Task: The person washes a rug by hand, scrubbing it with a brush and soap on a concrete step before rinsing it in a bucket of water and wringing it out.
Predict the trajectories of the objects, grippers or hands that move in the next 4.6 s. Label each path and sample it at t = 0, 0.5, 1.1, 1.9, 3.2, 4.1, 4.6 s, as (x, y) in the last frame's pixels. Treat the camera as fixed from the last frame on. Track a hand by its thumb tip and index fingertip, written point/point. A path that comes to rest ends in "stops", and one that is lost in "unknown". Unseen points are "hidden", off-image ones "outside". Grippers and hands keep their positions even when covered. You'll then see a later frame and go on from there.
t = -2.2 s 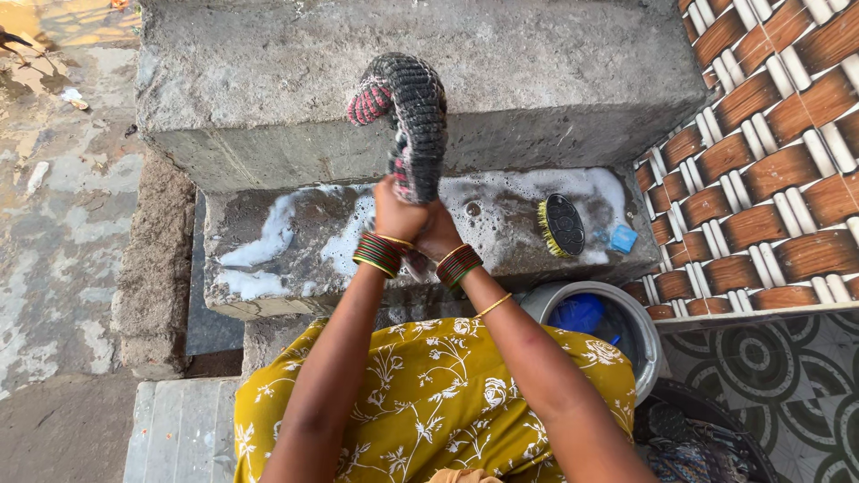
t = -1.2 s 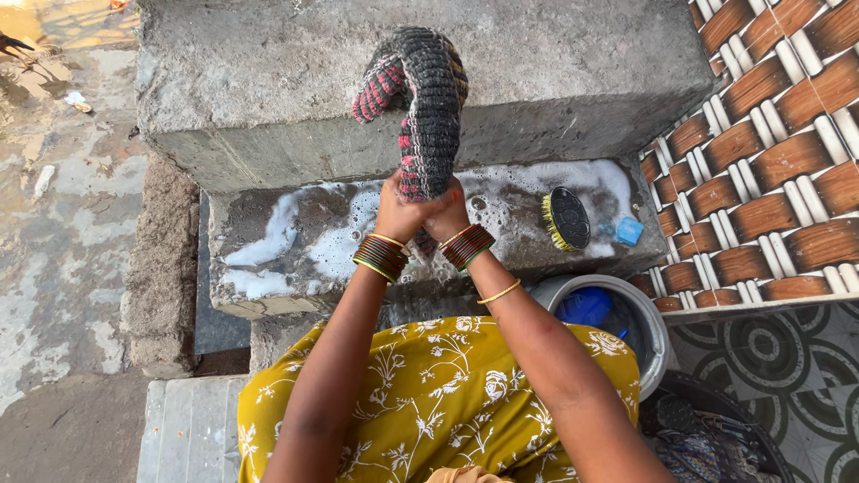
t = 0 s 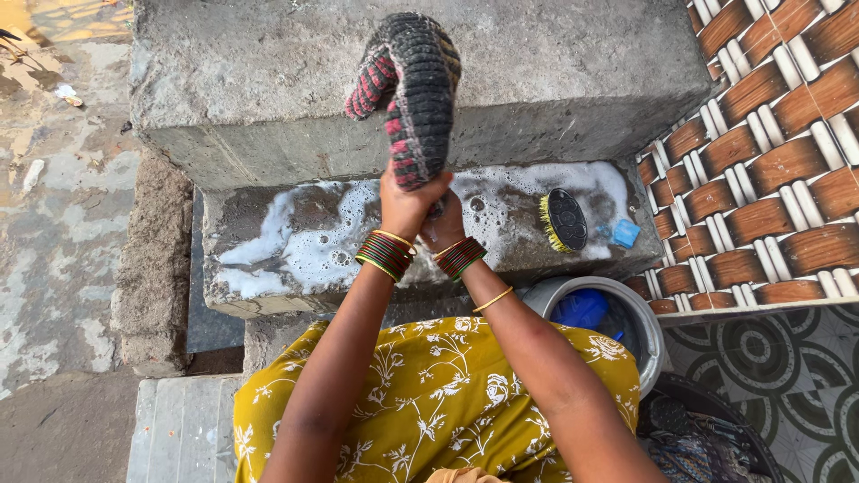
dark gray woven rug with pink and yellow stripes: (417, 110) (406, 108) (409, 109) (422, 107) (418, 106) (461, 164) (445, 183)
left hand: (446, 177)/(426, 160) (427, 185)/(423, 170) (434, 188)/(427, 176) (443, 203)/(435, 179) (441, 202)/(431, 186) (433, 264)/(432, 203) (430, 206)/(423, 178)
right hand: (409, 205)/(415, 183) (391, 230)/(423, 155) (395, 222)/(420, 178) (402, 214)/(403, 212) (401, 218)/(402, 206) (462, 182)/(502, 124) (469, 167)/(458, 161)

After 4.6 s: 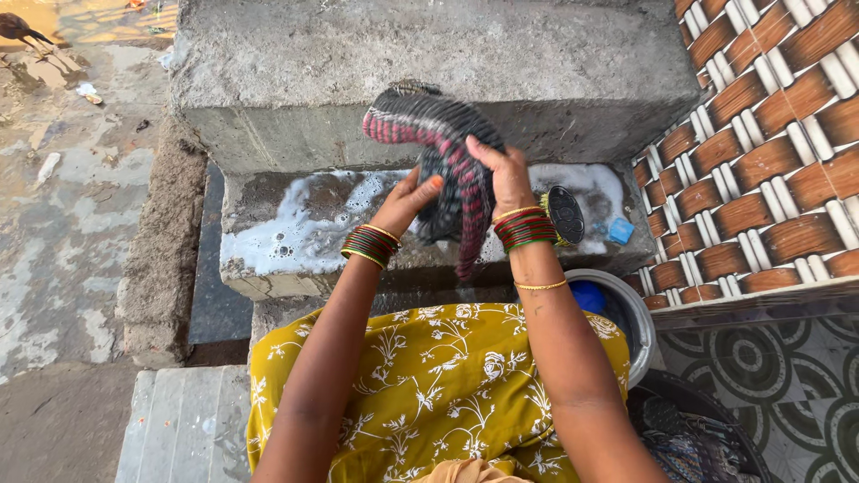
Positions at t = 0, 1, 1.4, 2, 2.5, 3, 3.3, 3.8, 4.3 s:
dark gray woven rug with pink and yellow stripes: (450, 161) (413, 177) (415, 207) (415, 212) (430, 193) (419, 192) (425, 192) (434, 225) (393, 193)
left hand: (434, 183)/(428, 163) (429, 167)/(400, 143) (421, 175)/(391, 151) (409, 167)/(400, 173) (352, 143)/(358, 145) (280, 135)/(274, 130) (405, 184)/(374, 128) (423, 188)/(406, 170) (439, 196)/(440, 174)
right hand: (472, 141)/(462, 137) (427, 202)/(436, 159) (458, 178)/(467, 164) (415, 191)/(433, 180) (501, 140)/(504, 143) (539, 144)/(572, 122) (482, 169)/(502, 115) (456, 209)/(485, 134) (416, 191)/(441, 160)

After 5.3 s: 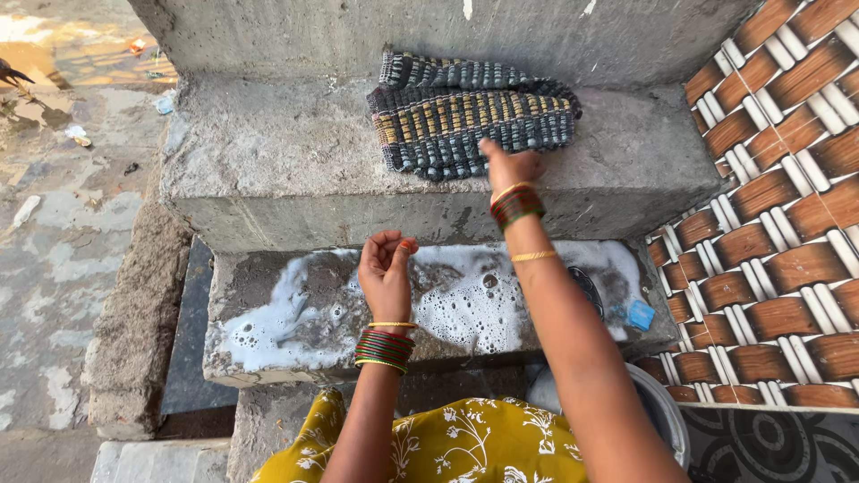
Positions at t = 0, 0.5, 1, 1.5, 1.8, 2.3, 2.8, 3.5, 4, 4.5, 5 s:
left hand: (403, 243)/(398, 236) (422, 249)/(418, 242) (438, 263)/(434, 259) (473, 318)/(468, 314) (507, 343)/(506, 340) outside outside outside outside outside outside
right hand: (482, 140)/(532, 149) (458, 134)/(515, 112) (545, 240)/(560, 214) (625, 474)/(636, 454) outside outside outside outside outside outside outside

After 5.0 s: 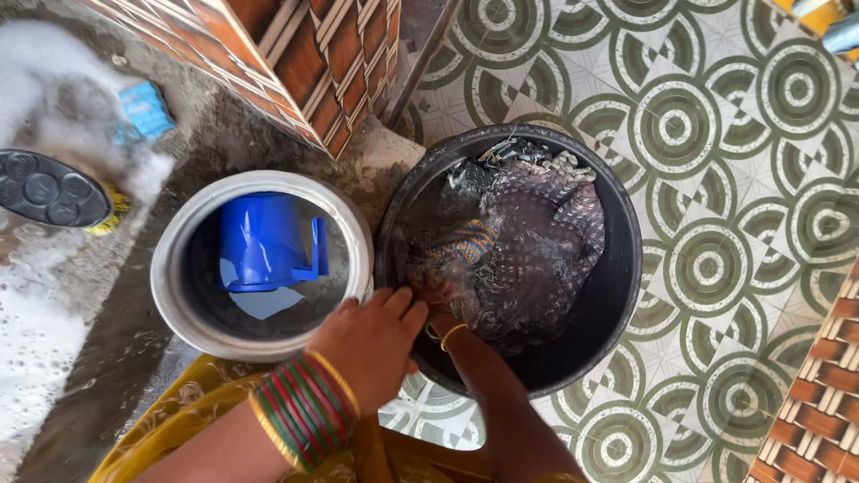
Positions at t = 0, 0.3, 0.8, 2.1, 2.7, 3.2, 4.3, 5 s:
blue and orange striped woven rug: (454, 252) (460, 261) (471, 277) (465, 279) (510, 305) (513, 297) (480, 296) outside
left hand: (413, 370)/(417, 309) (410, 399)/(423, 333) (436, 388)/(441, 327) (399, 287)/(400, 259) (398, 262)/(402, 239) (401, 278)/(412, 242) (422, 259)/(416, 233) outside
right hand: (414, 312)/(405, 276) (430, 310)/(410, 279) (469, 323)/(480, 292) (476, 305)/(463, 272) (561, 322)/(550, 272) (548, 307)/(546, 261) (540, 281)/(511, 234) outside

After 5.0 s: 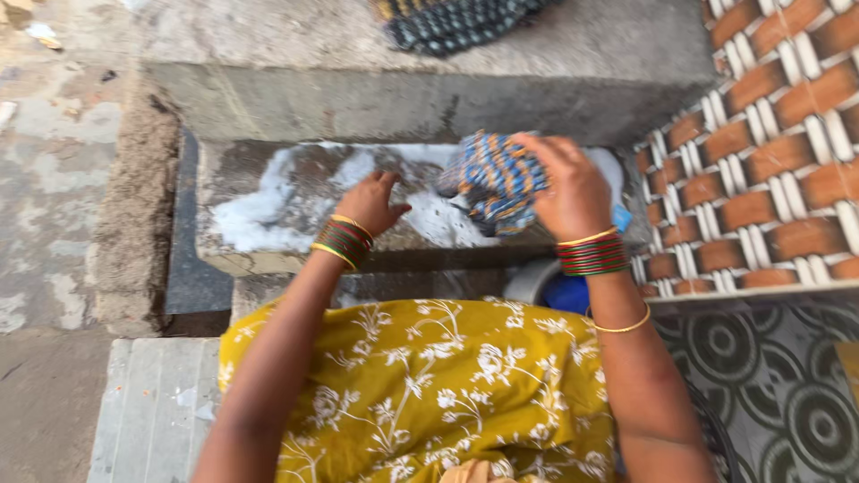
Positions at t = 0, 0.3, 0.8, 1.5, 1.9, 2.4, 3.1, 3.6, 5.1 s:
blue and orange striped woven rug: (497, 181) (404, 185) (403, 196) (400, 173) (401, 171) (409, 173) (376, 185) (399, 171) (406, 170)
left hand: (408, 209)/(396, 175) (384, 201)/(367, 185) (367, 195)/(352, 175) (401, 222)/(368, 168) (391, 199)/(385, 168) (341, 162)/(346, 142) (275, 134)/(281, 108) (252, 137)/(259, 109) (301, 190)/(306, 181)
right hand: (551, 189)/(521, 142) (443, 170)/(412, 141) (419, 225)/(440, 195) (432, 156)/(432, 141) (417, 151)/(429, 134) (464, 188)/(454, 159) (466, 223)/(474, 183) (513, 159)/(524, 145) (493, 216)/(510, 200)

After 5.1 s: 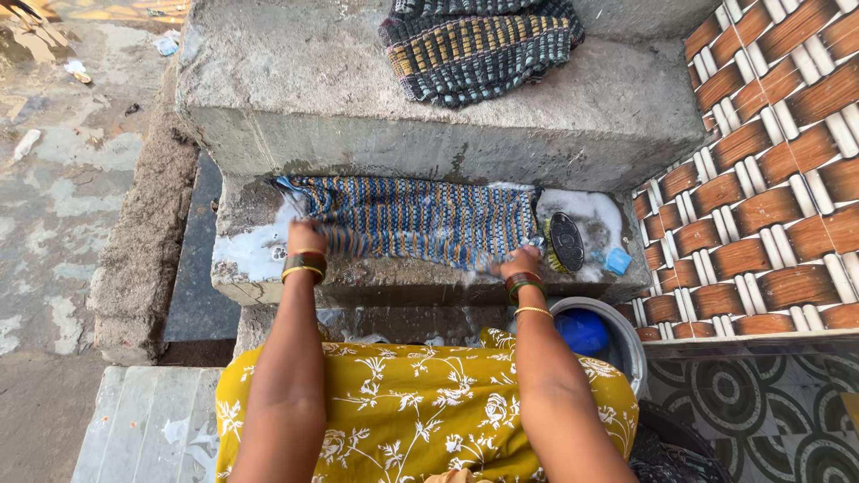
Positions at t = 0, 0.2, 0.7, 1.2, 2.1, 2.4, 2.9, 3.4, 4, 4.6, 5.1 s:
blue and orange striped woven rug: (413, 219) (415, 221) (412, 223) (412, 223) (412, 223) (412, 223) (412, 223) (412, 223) (412, 223) (409, 228) (429, 209)
black scrub brush with yellow bristles: (564, 241) (564, 241) (564, 241) (564, 241) (564, 241) (564, 241) (564, 241) (564, 241) (554, 232) (587, 240) hidden
small blue soap bar: (617, 262) (617, 262) (617, 262) (617, 262) (617, 262) (617, 262) (617, 262) (609, 258) (557, 236) (556, 234) (578, 211)
left hand: (313, 231)/(319, 223) (315, 232)/(317, 222) (250, 205)/(245, 201) (241, 397)/(241, 412) (260, 419)/(267, 423) (240, 400)/(246, 403) (290, 319)/(289, 327) (394, 249)/(391, 245) (393, 258)/(393, 233) (346, 268)/(333, 252) (344, 216)/(338, 206)
right hand: (494, 267)/(510, 252) (507, 251)/(517, 248) (527, 216)/(544, 212) (531, 245)/(544, 226) (552, 266)/(561, 249) (562, 267)/(571, 253) (565, 269)/(575, 263) (600, 265)/(612, 250) (544, 236)/(549, 232) (541, 242)/(552, 228) (572, 213)/(576, 209)

